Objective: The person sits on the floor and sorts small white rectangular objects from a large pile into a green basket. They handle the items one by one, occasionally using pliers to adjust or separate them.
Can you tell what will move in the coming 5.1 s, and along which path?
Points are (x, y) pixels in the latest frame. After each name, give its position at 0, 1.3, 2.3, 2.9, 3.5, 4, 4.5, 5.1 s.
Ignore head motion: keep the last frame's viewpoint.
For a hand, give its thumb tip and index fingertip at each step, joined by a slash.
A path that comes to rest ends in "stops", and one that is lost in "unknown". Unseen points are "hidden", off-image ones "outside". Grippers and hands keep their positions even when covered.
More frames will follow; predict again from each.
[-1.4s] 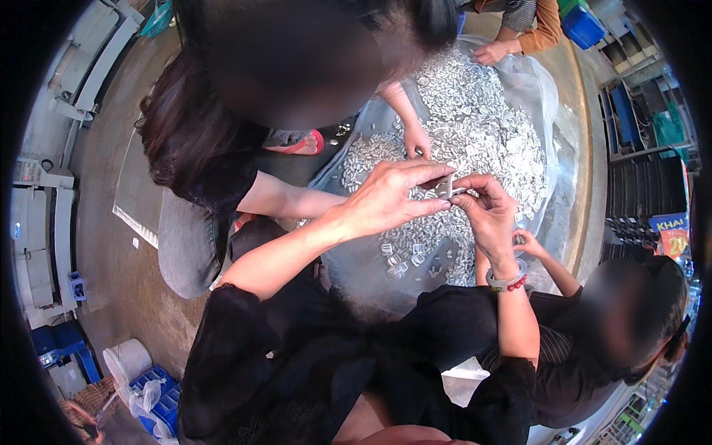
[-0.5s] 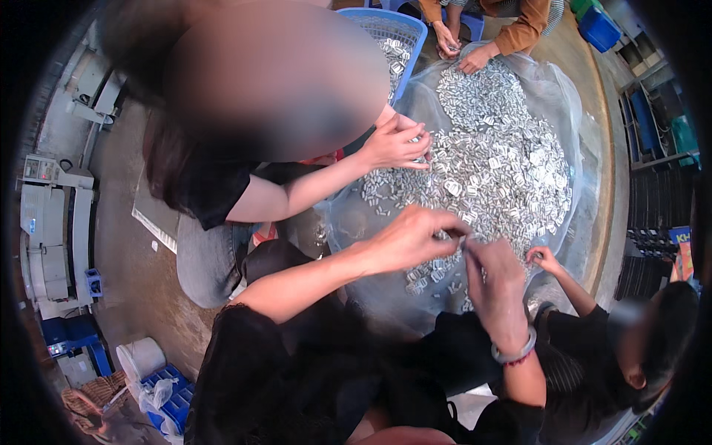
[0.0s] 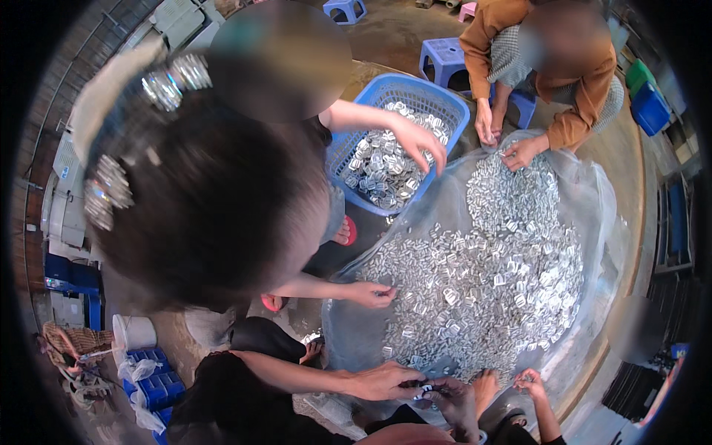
small silver-white slotted buckle: (424, 390) hidden (30, 242) (69, 141) (119, 44) (189, 30) outside outside
right hand: (425, 394)/(426, 386) outside (31, 245)/(31, 244) (69, 144)/(70, 141) (121, 42)/(120, 41) (189, 30)/(192, 28) outside outside

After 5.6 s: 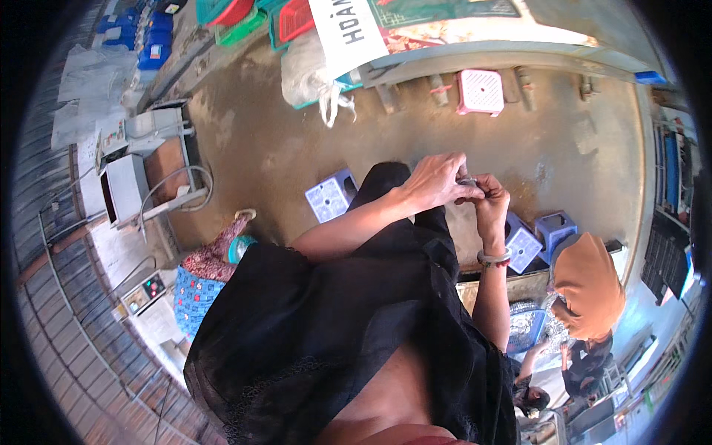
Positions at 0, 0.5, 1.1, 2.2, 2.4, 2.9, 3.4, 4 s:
small silver-white slotted buckle: (467, 182) (479, 118) (510, 132) (505, 405) (480, 420) (471, 434) (495, 429) (502, 431)
dark metal pliers: hidden hidden (420, 111) (521, 375) (494, 389) (487, 409) (508, 409) (515, 412)
left hand: (475, 193)/(458, 177) (382, 86)/(375, 76) (416, 121)/(418, 118) (516, 387)/(530, 376) (492, 400)/(495, 399) (482, 418)/(489, 416) (506, 415)/(513, 414) (513, 418)/(519, 420)
right hand: (467, 188)/(466, 184) (474, 121)/(482, 110) (508, 132)/(513, 127) (506, 405)/(512, 406) (480, 422)/(485, 423) (472, 432)/(476, 438) (493, 430)/(500, 431) (499, 431)/(506, 429)

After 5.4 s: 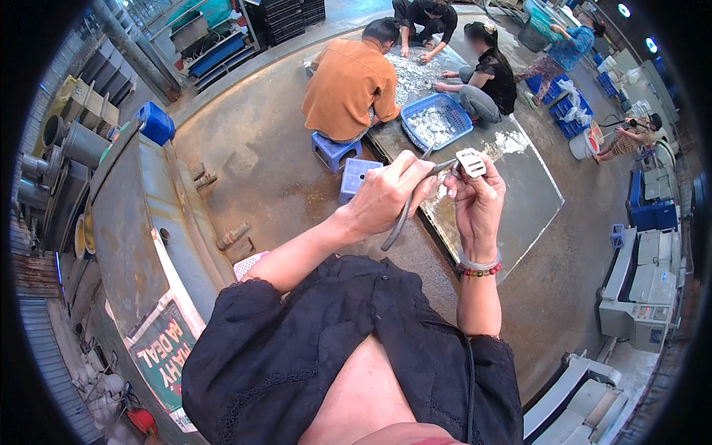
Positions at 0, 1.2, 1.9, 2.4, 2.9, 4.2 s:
small silver-white slotted buckle: (471, 162) (445, 162) (445, 158) (428, 173) (423, 188) (442, 164)
dark metal pliers: (414, 190) (399, 183) (403, 181) (399, 179) (405, 192) (401, 192)
left hand: (431, 184)/(430, 168) (408, 178)/(404, 168) (413, 173)/(411, 161) (430, 192)/(422, 145) (426, 202)/(428, 167) (416, 184)/(411, 174)
right hand: (473, 167)/(467, 155) (445, 165)/(438, 156) (440, 160)/(439, 154) (437, 168)/(435, 160) (434, 188)/(431, 181) (445, 172)/(451, 154)

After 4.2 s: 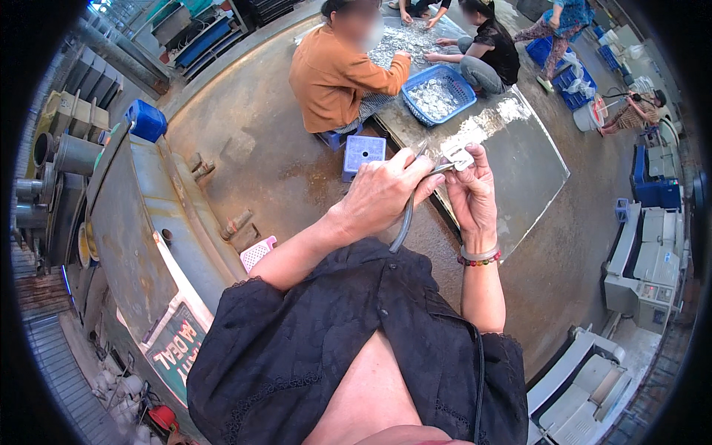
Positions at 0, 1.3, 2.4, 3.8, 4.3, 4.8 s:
small silver-white slotted buckle: (459, 158) (462, 177) (448, 189) (437, 192) stops
dark metal pliers: (416, 190) (417, 208) (409, 218) (392, 222) stops
left hand: (433, 182)/(426, 170) (435, 200)/(424, 197) (429, 213)/(428, 199) (421, 213)/(411, 210) (418, 205)/(404, 205) (418, 204)/(410, 208)
right hand: (463, 168)/(469, 147) (458, 190)/(460, 163) (436, 212)/(434, 176) (434, 211)/(424, 172) (425, 219)/(422, 185) (428, 211)/(439, 183)

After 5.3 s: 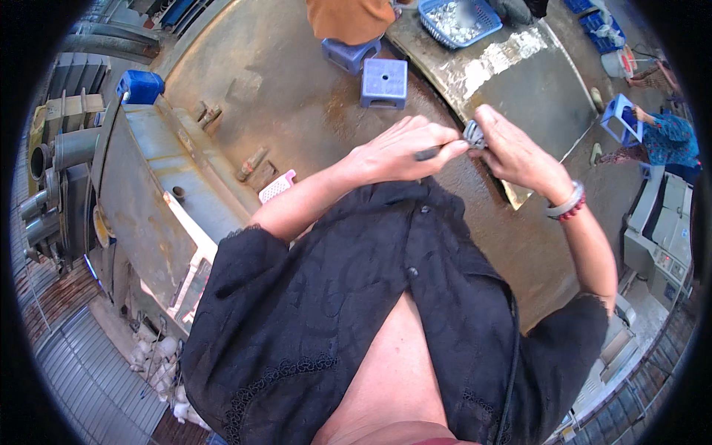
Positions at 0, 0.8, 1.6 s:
small silver-white slotted buckle: (474, 135) (473, 103) (471, 149)
dark metal pliers: (438, 150) (423, 117) (442, 155)
left hand: (459, 151)/(446, 153) (462, 131)/(465, 71) (463, 161)/(462, 142)
right hand: (472, 150)/(480, 128) (477, 116)/(476, 113) (480, 164)/(481, 154)

